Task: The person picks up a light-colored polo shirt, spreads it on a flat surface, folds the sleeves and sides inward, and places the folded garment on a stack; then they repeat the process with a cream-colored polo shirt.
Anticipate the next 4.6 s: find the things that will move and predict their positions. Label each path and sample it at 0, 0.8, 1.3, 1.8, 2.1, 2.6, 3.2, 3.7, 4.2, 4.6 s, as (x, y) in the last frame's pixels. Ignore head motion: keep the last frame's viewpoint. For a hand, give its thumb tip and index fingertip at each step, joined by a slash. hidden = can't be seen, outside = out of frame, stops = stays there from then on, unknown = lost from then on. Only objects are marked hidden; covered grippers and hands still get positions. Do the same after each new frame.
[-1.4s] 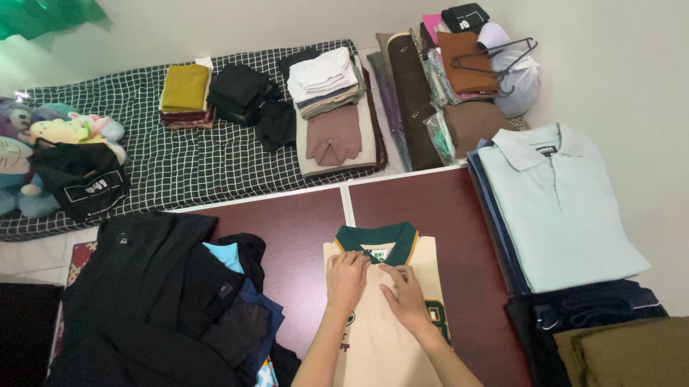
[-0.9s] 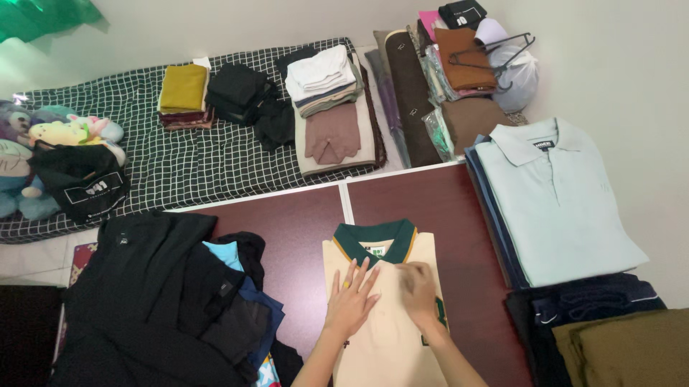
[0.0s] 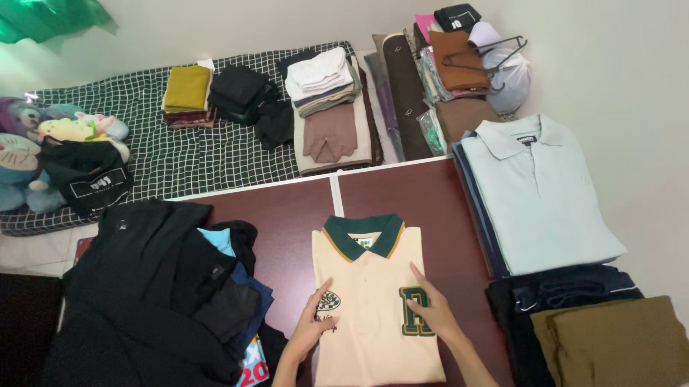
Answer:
cream polo shirt with green collar: (374, 301) (453, 261) (542, 182) (538, 194) (538, 195) (545, 192) (546, 188) (566, 177) stops
left hand: (338, 323)/(332, 280) (406, 281)/(383, 221) (494, 208)/(470, 163) (487, 216)/(463, 181) (484, 221)/(459, 191) (490, 191)/(468, 162) (495, 206)/(460, 172) (535, 192)/(523, 164) (544, 187)/(533, 162) (539, 196)/(530, 171)
right hand: (407, 301)/(414, 263) (490, 246)/(491, 203) (572, 170)/(569, 142) (573, 181)/(567, 161) (570, 188)/(566, 171) (562, 171)/(570, 143) (565, 183)/(576, 155) (575, 191)/(592, 163) (545, 192)/(551, 169) (516, 170)/(507, 154)

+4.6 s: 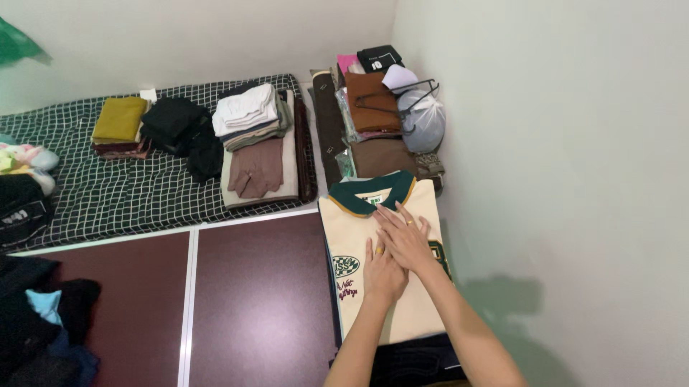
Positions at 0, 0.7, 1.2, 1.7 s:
left hand: (405, 261)/(401, 233) (410, 257)/(402, 230) (394, 240)/(355, 203) (367, 231)/(334, 202)
right hand: (383, 233)/(378, 214) (402, 205)/(420, 180) (394, 212)/(417, 186) (386, 210)/(406, 181)

